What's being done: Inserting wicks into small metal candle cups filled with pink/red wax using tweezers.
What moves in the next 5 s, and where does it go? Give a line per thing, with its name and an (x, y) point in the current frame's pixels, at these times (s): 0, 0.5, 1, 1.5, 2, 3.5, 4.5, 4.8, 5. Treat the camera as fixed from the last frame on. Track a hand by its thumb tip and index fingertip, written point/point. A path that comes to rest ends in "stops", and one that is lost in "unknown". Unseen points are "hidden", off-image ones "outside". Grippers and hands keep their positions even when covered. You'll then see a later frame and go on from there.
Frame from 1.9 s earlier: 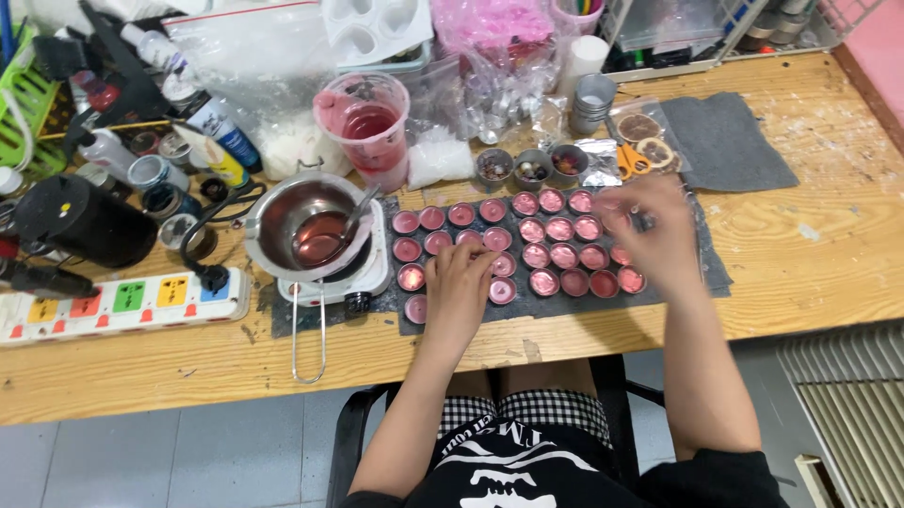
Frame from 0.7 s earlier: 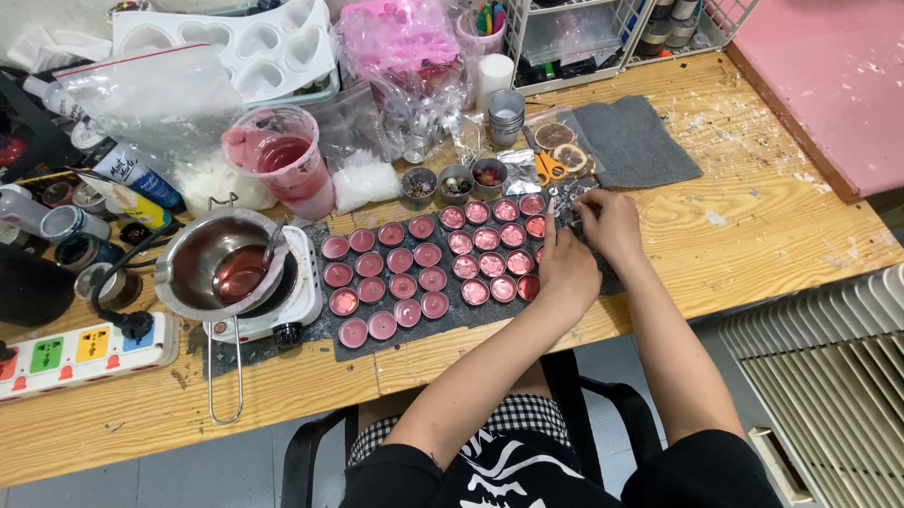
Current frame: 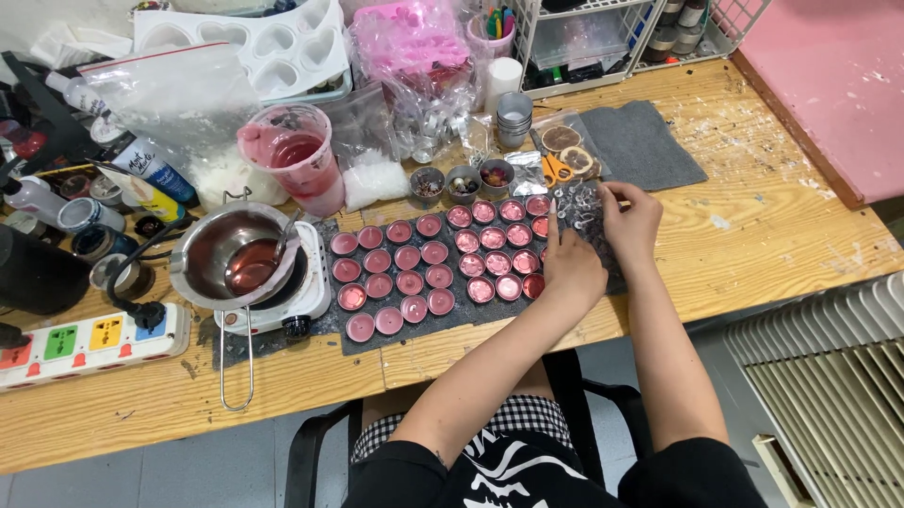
small wick with metal tab: (600, 185) (527, 243) (438, 281) (416, 288) (399, 298) (352, 287) stops
left hand: (597, 266)/(573, 250) (527, 259)/(523, 238) (436, 297)/(437, 275) (415, 301)/(415, 282) (393, 315)/(386, 289) (359, 331)/(342, 303) (572, 311)/(560, 277) (601, 278)/(592, 249) (597, 264)/(587, 243)
right hand: (604, 188)/(604, 184) (534, 247)/(535, 237) (445, 281)/(438, 275) (419, 289)/(417, 279) (408, 290)/(427, 284) (348, 291)/(368, 279) (605, 231)/(605, 215) (591, 221)/(593, 211) (587, 224)/(590, 217)

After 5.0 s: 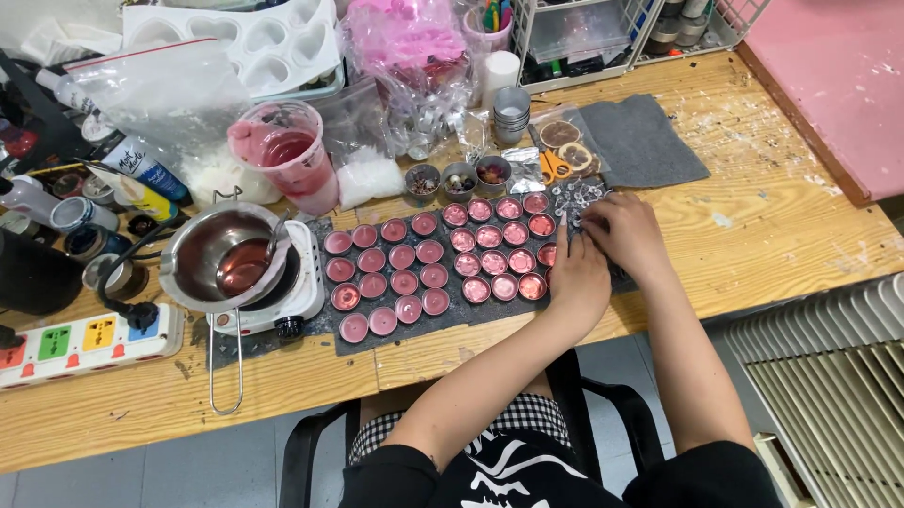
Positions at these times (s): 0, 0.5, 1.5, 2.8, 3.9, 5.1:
small wick with metal tab: (581, 220) (592, 196) (431, 305) (520, 265) (491, 223) (500, 231)
left hand: (596, 266)/(586, 244) (608, 277)/(586, 247) (426, 319)/(424, 301) (379, 329)/(374, 308) (484, 249)/(477, 213) (491, 246)/(489, 225)
right hand: (586, 225)/(590, 218) (595, 201)/(597, 197) (432, 316)/(431, 301) (520, 266)/(524, 262) (506, 227)/(507, 215) (509, 238)/(511, 226)

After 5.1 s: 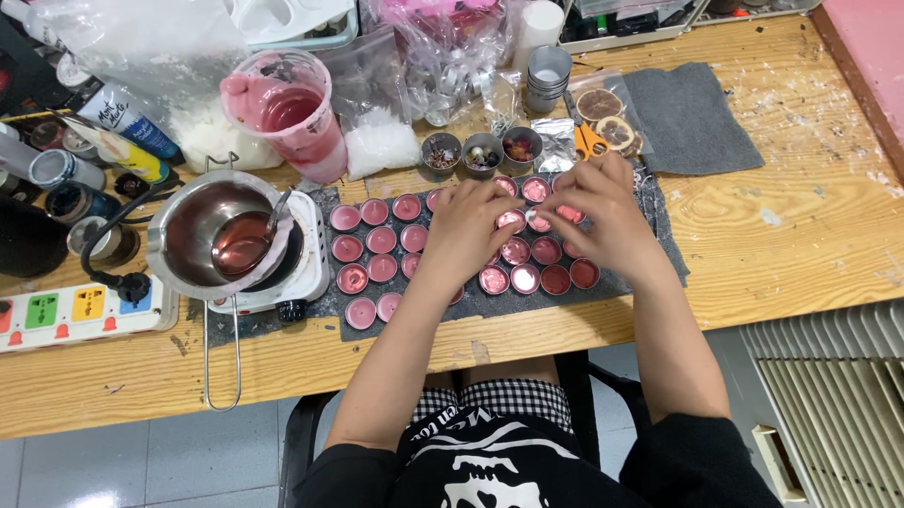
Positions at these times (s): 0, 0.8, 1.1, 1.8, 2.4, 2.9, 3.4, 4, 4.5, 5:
small metal cup of dried rosebuds: (521, 147) (521, 147) (521, 147) (521, 147) (521, 147) (531, 137) (540, 139) stops
small wick with metal tab: (530, 210) (530, 271) stops
left hand: (518, 227)/(518, 203) (514, 272)/(524, 260) (514, 270)/(525, 257) (506, 246)/(512, 224) (493, 225)/(493, 197) (511, 196)/(501, 166) (525, 152)/(526, 132) (521, 137)/(521, 130) (524, 141)/(525, 136) (525, 139)/(527, 137)
right hand: (540, 222)/(544, 208) (537, 284)/(539, 272) (539, 283)/(541, 273) (602, 223)/(607, 210) (607, 131)/(602, 110) (528, 164)/(536, 119) (536, 169)/(540, 120) (535, 174)/(540, 127) (532, 173)/(539, 124) (532, 172)/(541, 131)

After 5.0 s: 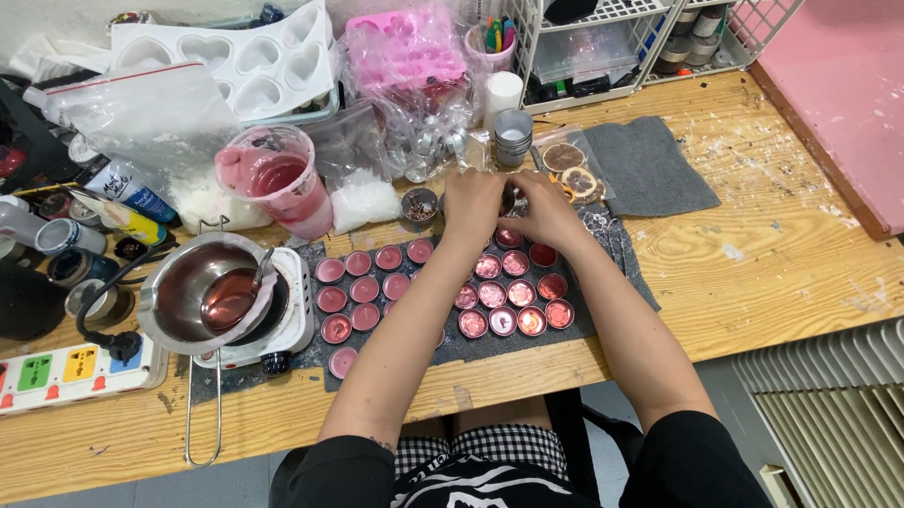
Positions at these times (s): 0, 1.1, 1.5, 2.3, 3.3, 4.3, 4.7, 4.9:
small metal cup of dried rosebuds: (508, 199) (499, 199) (489, 205) stops
dried red rosebud: hidden (495, 185) (500, 187) (492, 195) (475, 234) stops
left hand: (492, 195)/(494, 193) (494, 189)/(491, 183) (483, 190)/(488, 175) (477, 200)/(478, 192) (469, 246)/(466, 232) stops
right hand: (499, 225)/(505, 188) (496, 211)/(507, 172) (506, 199)/(505, 182) (508, 205)/(507, 191) (488, 245)/(483, 229) (487, 244)/(482, 230) (490, 242)/(485, 229) (493, 238)/(486, 229)

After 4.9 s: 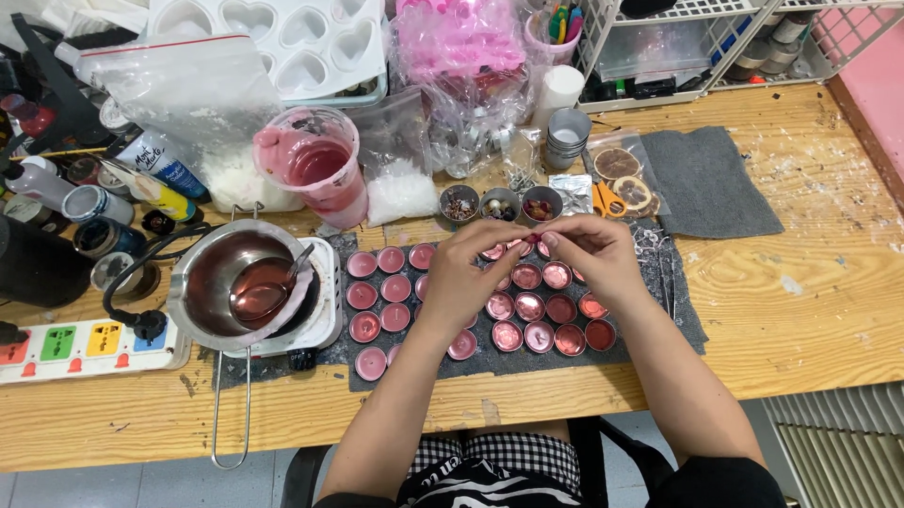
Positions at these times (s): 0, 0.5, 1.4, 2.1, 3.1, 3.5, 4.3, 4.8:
dried red rosebud: (531, 238) (530, 235) (504, 226) (529, 236) (531, 236) (525, 236) (523, 234) (531, 237)
left hand: (524, 252)/(526, 232) (524, 251)/(524, 233) (500, 235)/(495, 223) (528, 249)/(526, 231) (523, 245)/(526, 228) (521, 247)/(523, 225) (518, 243)/(522, 224) (522, 246)/(530, 226)
right hand: (549, 241)/(543, 231) (556, 232)/(546, 230) (539, 242)/(532, 225) (543, 241)/(537, 226) (543, 233)/(536, 229) (554, 227)/(549, 227) (573, 234)/(566, 223) (545, 242)/(540, 233)

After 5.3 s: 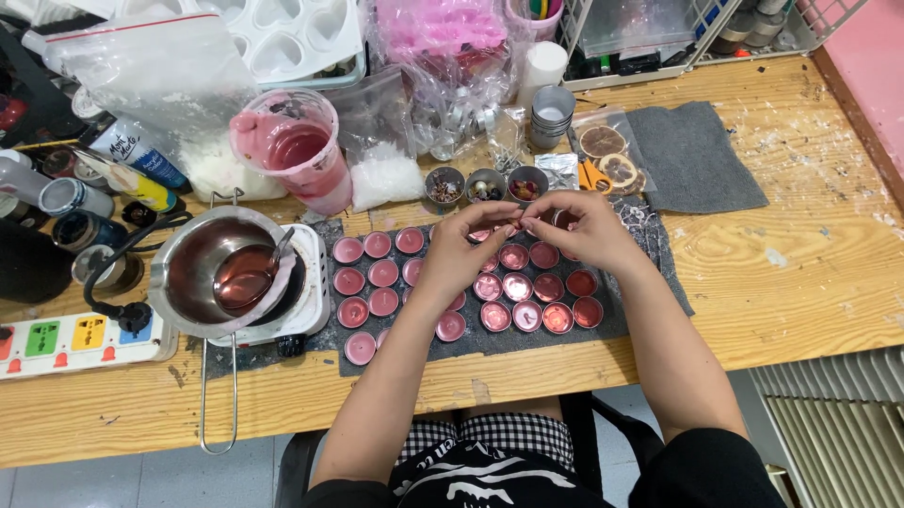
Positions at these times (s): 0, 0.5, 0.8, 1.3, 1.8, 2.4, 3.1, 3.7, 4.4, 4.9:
right hand: (529, 227)/(527, 221) (527, 227)/(528, 221) (531, 225)/(532, 219) (599, 205)/(599, 197) (589, 222)/(590, 214) (585, 241)/(586, 233) (551, 242)/(542, 217) (537, 236)/(532, 222) (538, 226)/(534, 219) (534, 227)/(537, 219)

